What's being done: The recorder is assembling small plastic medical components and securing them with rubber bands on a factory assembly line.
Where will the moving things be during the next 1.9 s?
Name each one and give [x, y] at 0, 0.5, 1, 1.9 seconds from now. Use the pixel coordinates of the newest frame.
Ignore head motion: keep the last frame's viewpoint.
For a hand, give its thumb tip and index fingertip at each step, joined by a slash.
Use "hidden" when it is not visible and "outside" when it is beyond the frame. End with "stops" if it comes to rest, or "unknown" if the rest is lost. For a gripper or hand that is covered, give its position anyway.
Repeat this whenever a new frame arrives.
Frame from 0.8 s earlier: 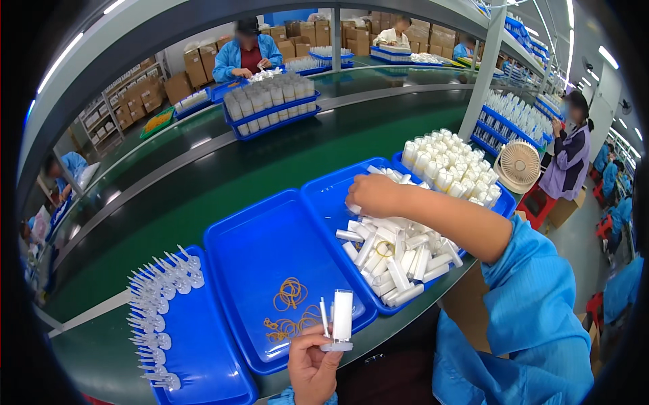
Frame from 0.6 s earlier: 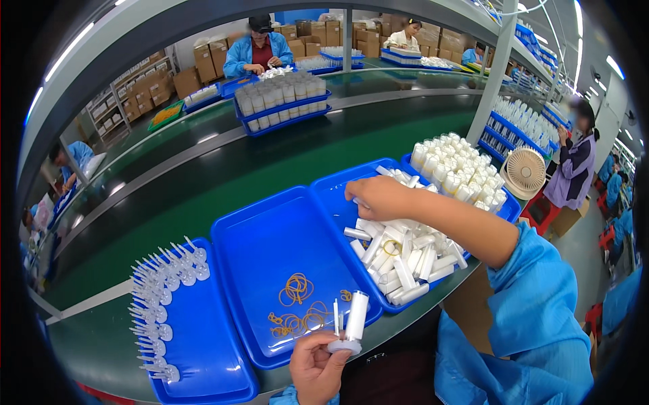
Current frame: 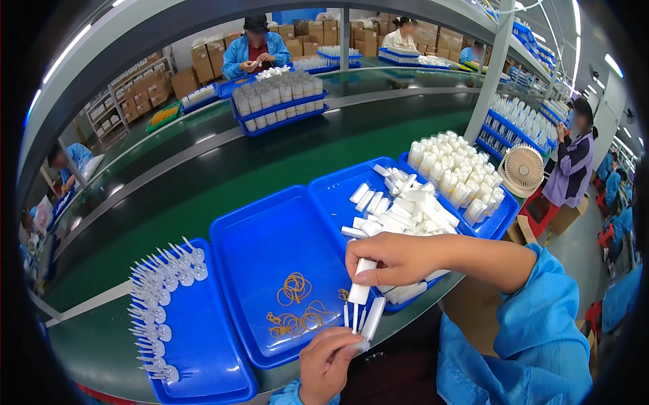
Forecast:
clear pronged plastic base with white insert: [361, 332] [367, 350] [341, 333] [355, 334]
white plastic sleeve piece: [361, 281] [371, 336] [352, 319] [369, 322]
white plastic sleeve piece: [359, 193] [359, 193] [355, 192] [356, 282]
left hand: [356, 343]/[360, 340] [364, 352]/[354, 346] [338, 341]/[331, 334] [357, 345]/[355, 342]
right hand: [360, 282]/[355, 276] [368, 335]/[360, 326] [363, 195]/[353, 189] [349, 289]/[352, 277]

